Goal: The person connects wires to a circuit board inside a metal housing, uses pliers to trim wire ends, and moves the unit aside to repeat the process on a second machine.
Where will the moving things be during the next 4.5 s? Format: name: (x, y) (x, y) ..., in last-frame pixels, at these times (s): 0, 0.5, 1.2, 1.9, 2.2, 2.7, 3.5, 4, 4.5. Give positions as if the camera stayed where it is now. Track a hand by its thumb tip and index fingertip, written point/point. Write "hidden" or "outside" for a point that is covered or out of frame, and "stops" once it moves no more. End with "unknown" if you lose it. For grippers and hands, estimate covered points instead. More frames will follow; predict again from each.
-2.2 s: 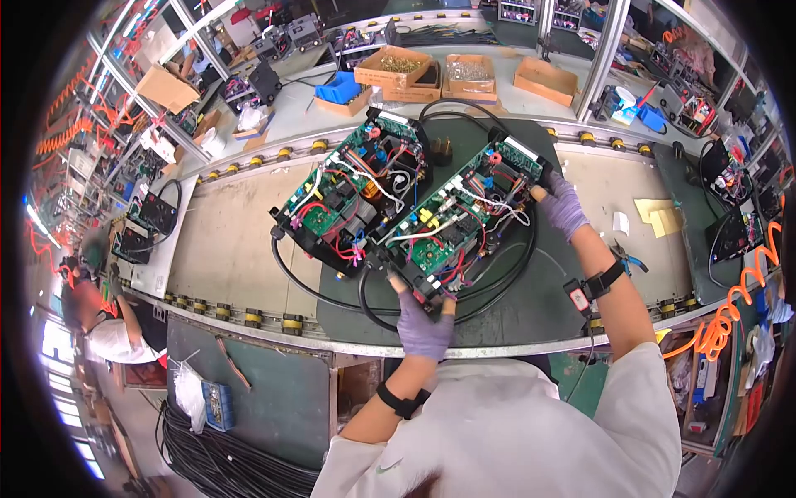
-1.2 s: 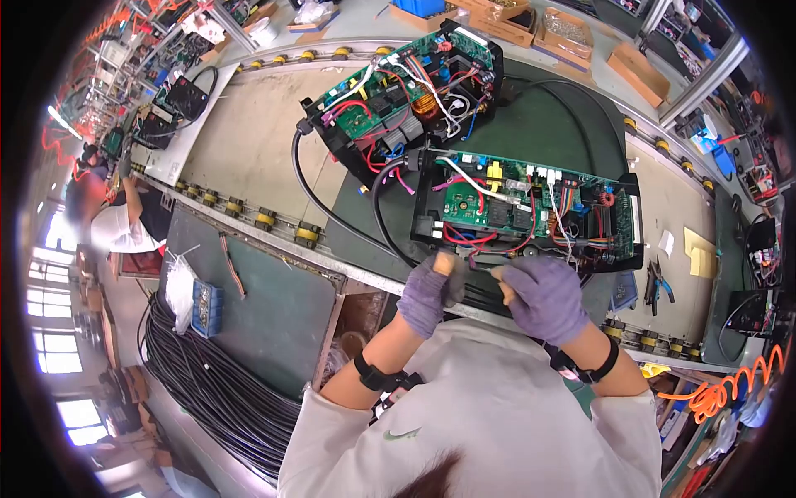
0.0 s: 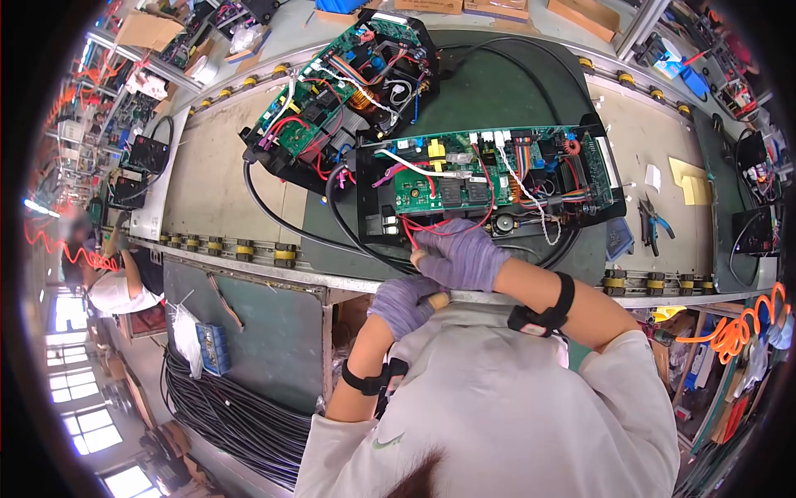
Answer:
red wire with pink terminal: (427, 233) (445, 233) (469, 262) (458, 238) (471, 259) (472, 285) (479, 301) (486, 243) (489, 276)
left hand: (444, 301)/(437, 288) (416, 238)/(420, 262) (441, 229)/(452, 238) (449, 258)/(439, 259) (459, 275)/(452, 266) (447, 300)/(442, 273) (453, 293)/(472, 269) (439, 266)/(443, 246) (470, 277)/(471, 262)
right hand: (415, 258)/(423, 249) (446, 251)/(447, 238) (479, 292)/(484, 273) (488, 259)/(485, 226) (491, 290)/(493, 271) (518, 318)/(506, 295) (485, 316)/(492, 291) (529, 262)/(542, 269) (531, 268)/(538, 243)

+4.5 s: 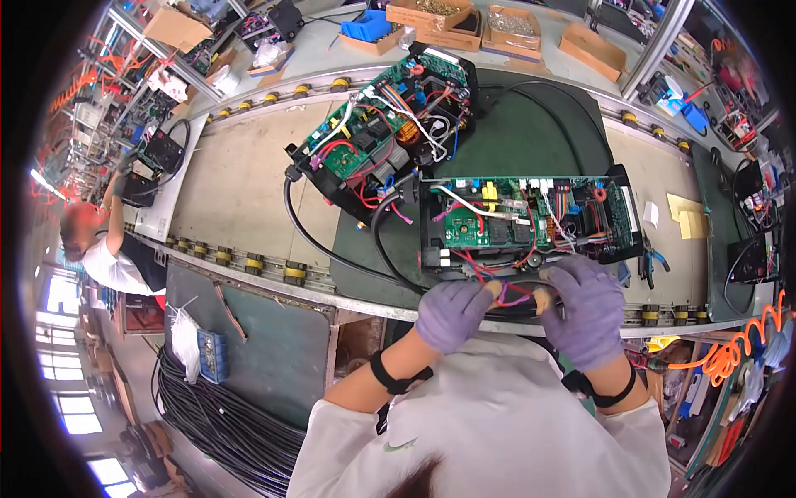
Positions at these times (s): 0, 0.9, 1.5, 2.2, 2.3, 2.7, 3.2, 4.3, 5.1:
red wire with pink terminal: (510, 300) (481, 297) (477, 285) (471, 268) (470, 264) (460, 260) (459, 264) (461, 264) (456, 257)
left hand: (488, 303)/(491, 289) (463, 308)/(468, 290) (460, 292)/(457, 276) (464, 286)/(453, 271) (464, 284)/(449, 260) (455, 269)/(410, 216) (454, 269)/(414, 214) (448, 269)/(413, 213) (449, 275)/(420, 216)
right hand: (547, 294)/(553, 272) (469, 300)/(459, 280) (482, 298)/(481, 280) (482, 287)/(479, 273) (480, 286)/(476, 271) (470, 244)/(461, 227) (476, 269)/(465, 242) (474, 245)/(458, 220) (458, 251)/(451, 227)

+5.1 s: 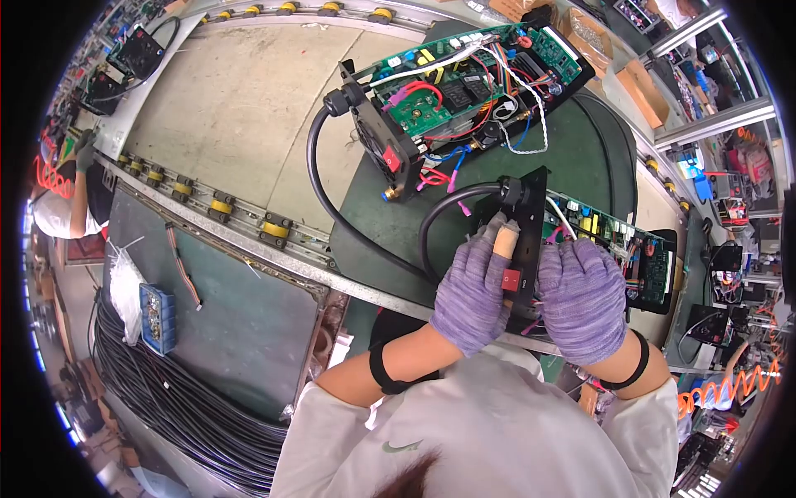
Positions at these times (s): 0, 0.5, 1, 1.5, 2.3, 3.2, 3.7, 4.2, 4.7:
blue wire with pink terminal: hidden hidden (545, 303) (552, 307) (549, 289) (540, 290) (546, 291) (530, 288) hidden
left hand: (502, 289)/(507, 223) (502, 290)/(505, 222) (528, 333)/(524, 274) (547, 317)/(533, 299) (535, 281)/(500, 206) (518, 278)/(510, 211) (521, 284)/(507, 212) (512, 328)/(523, 323) (551, 302)/(557, 294)
right hand: (544, 279)/(548, 251) (559, 270)/(555, 247) (544, 309)/(546, 298) (547, 316)/(555, 309) (560, 276)/(562, 254) (550, 283)/(548, 252) (560, 273)/(559, 250) (541, 331)/(537, 313) (580, 306)/(589, 294)

